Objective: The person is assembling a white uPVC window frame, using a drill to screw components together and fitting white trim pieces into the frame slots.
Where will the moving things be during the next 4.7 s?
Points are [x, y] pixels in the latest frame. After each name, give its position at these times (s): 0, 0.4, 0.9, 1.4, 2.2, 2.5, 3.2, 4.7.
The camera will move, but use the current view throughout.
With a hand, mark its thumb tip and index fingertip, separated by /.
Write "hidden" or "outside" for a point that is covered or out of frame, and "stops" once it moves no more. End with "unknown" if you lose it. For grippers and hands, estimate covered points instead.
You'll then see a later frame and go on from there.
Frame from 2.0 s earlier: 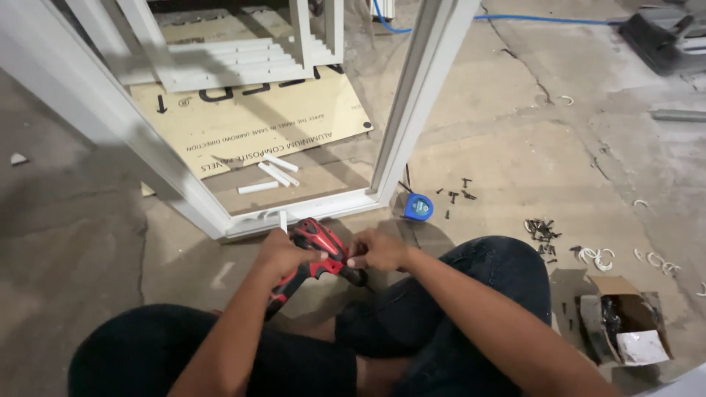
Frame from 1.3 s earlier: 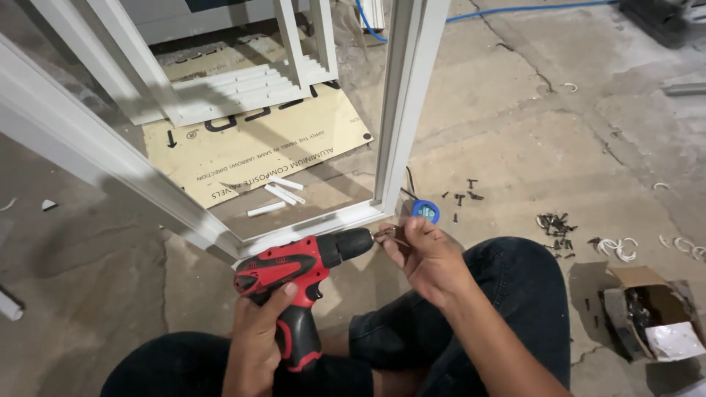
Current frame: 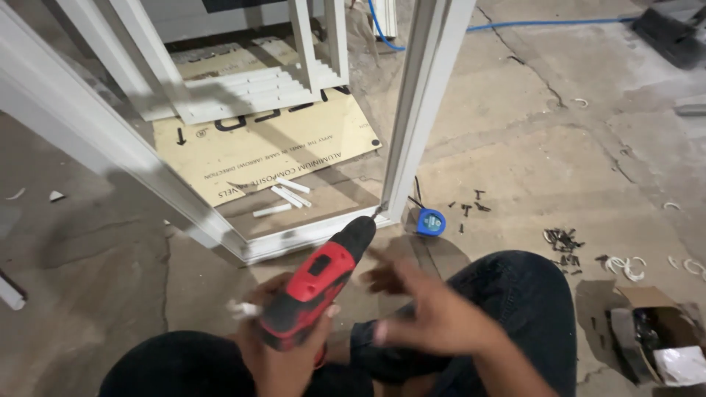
red and black cordless drill: [313, 287] [368, 278] [459, 242] [458, 219] [411, 194] [410, 196] [405, 192] [386, 187]
short white plastic trim piece: [243, 310] [340, 304] [337, 218] [369, 219] [367, 212] [367, 212] stops
small dark screw: [382, 206] [333, 198] [371, 199] [384, 204] [364, 207] [363, 209] hidden hidden
left hand: [333, 314]/[309, 296] [376, 331]/[336, 284] [326, 226]/[321, 215] [356, 228]/[361, 218] [365, 221]/[364, 214] stops
right hand: [380, 313]/[381, 254] [364, 361]/[359, 294] [446, 275]/[439, 241] [451, 240]/[443, 224] [404, 214]/[397, 206] [402, 215]/[396, 209] [397, 210]/[384, 199] [373, 202]/[376, 202]

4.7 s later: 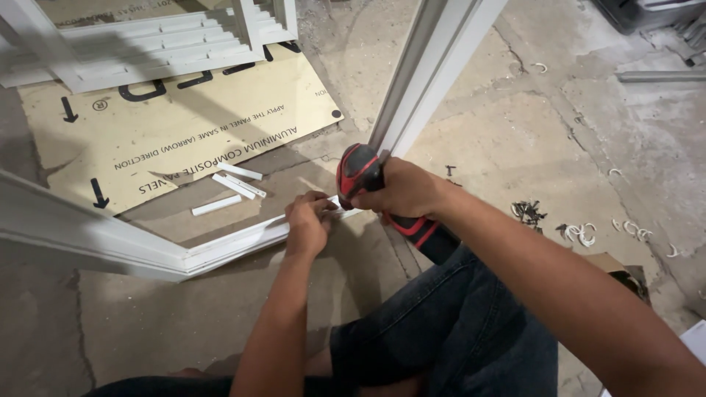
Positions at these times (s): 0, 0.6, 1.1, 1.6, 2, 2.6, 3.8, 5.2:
red and black cordless drill: [370, 185] [368, 183] [370, 182] [369, 184] [364, 183] [363, 185] [359, 189] [429, 235]
short white plastic trim piece: [334, 210] [335, 211] [337, 211] [336, 213] [331, 208] [330, 207] [332, 214] [345, 228]
left hand: [332, 215]/[334, 208] [334, 215]/[333, 208] [337, 218]/[335, 209] [333, 218]/[335, 209] [334, 213]/[332, 206] [332, 213]/[331, 205] [332, 215]/[333, 208] [292, 252]/[285, 232]
right hand: [354, 204]/[357, 203] [353, 201]/[356, 198] [357, 202]/[362, 200] [357, 204]/[364, 203] [354, 206]/[354, 196] [361, 209]/[366, 196] [352, 215]/[353, 203] [412, 256]/[407, 246]

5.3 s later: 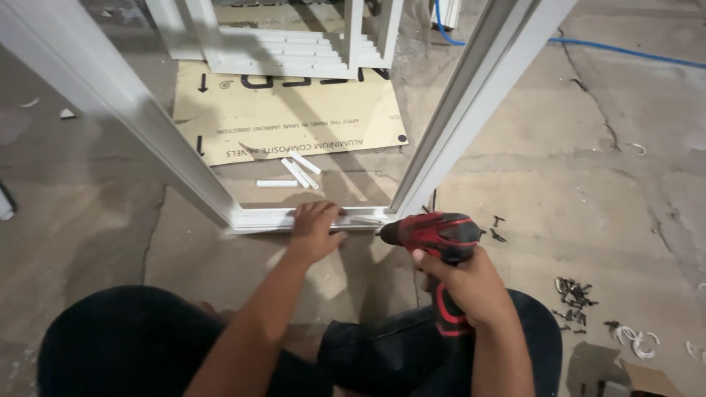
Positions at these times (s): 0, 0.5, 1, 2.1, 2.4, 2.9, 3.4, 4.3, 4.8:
red and black cordless drill: [439, 241] [457, 223] [459, 224] [445, 220] [445, 220] [452, 224] [459, 233] [451, 239] [454, 234]
left hand: [344, 235]/[340, 210] [359, 222]/[356, 213] [356, 221]/[354, 213] [379, 221]/[370, 213] [366, 229]/[368, 216] [358, 222]/[357, 214] [307, 234]/[306, 206] [313, 235]/[305, 209] [314, 234]/[307, 209]
right hand: [417, 255]/[417, 250] [439, 239]/[440, 230] [439, 240]/[439, 237] [427, 242]/[428, 235] [428, 241]/[428, 232] [430, 243]/[432, 239] [435, 246]/[435, 247] stops

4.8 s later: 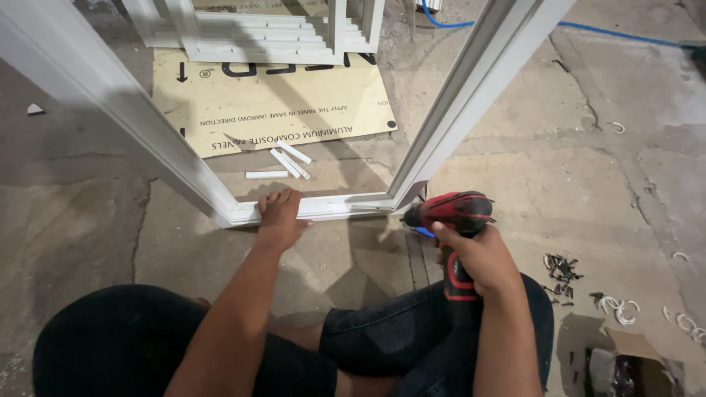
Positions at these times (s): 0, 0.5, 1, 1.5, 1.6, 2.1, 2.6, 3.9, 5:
red and black cordless drill: [456, 218] [457, 216] [457, 216] [452, 218] [449, 218] [504, 188] [486, 162] [479, 179] [479, 179]
short white plastic trim piece: [295, 164] [295, 164] [295, 164] [295, 164] [295, 164] [295, 164] [295, 164] [311, 178] [348, 203]
left hand: [310, 226]/[302, 200] [311, 224]/[303, 197] [307, 224]/[300, 199] [309, 225]/[302, 198] [317, 228]/[305, 198] [301, 178]/[293, 181] [301, 180]/[296, 182] [290, 183]/[294, 175] [330, 214]/[329, 208]
right hand: [435, 229]/[438, 232] [437, 227]/[441, 227] [436, 226]/[439, 228] [432, 229]/[434, 229] [431, 229]/[434, 231] [493, 203]/[493, 193] [467, 178]/[488, 158] [395, 233]/[399, 232] [366, 217]/[363, 201]

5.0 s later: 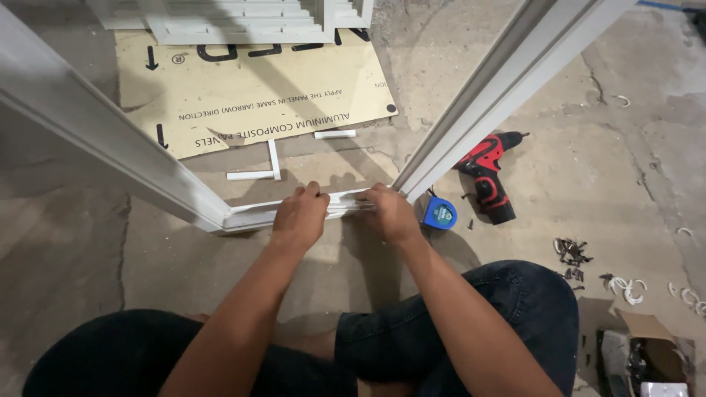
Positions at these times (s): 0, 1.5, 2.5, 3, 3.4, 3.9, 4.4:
short white plastic trim piece: [344, 201] [316, 208] hidden hidden hidden hidden hidden
short white plastic trim piece: [335, 135] [314, 147] [334, 211] [332, 212] stops
left hand: [325, 212]/[323, 206] [282, 164]/[279, 144] [296, 219]/[301, 215] [307, 225]/[308, 215] [295, 223]/[297, 217] [294, 209]/[281, 212] [291, 218]/[279, 213]
right hand: [363, 215]/[360, 198] [340, 151]/[337, 144] [356, 228]/[357, 207] [357, 218]/[355, 205] stops

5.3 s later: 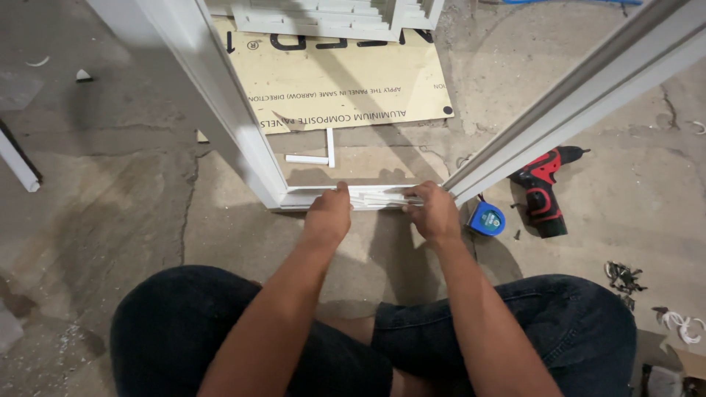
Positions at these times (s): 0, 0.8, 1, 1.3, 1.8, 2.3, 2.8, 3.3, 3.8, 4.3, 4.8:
short white plastic trim piece: [330, 148] [330, 148] [330, 148] [330, 148] [330, 148] [341, 148] [380, 185] [359, 220] [339, 222] [336, 208] [306, 211]
left hand: [345, 202]/[341, 194] [350, 205]/[342, 196] [350, 205]/[340, 191] [386, 250]/[369, 229] [404, 300]/[400, 293] [398, 304]/[392, 283] [354, 211]/[321, 179] [331, 229]/[339, 218] [328, 222]/[329, 218] [310, 214]/[311, 205] [331, 231]/[328, 233]
right hand: [405, 209]/[405, 194] [405, 208]/[406, 193] [406, 208]/[406, 193] [409, 212]/[407, 194] [347, 167]/[343, 147] [344, 168]/[338, 156] [389, 206]/[387, 188] [375, 234]/[373, 221] [350, 238]/[353, 228] [352, 228]/[357, 226] [353, 228]/[357, 225]

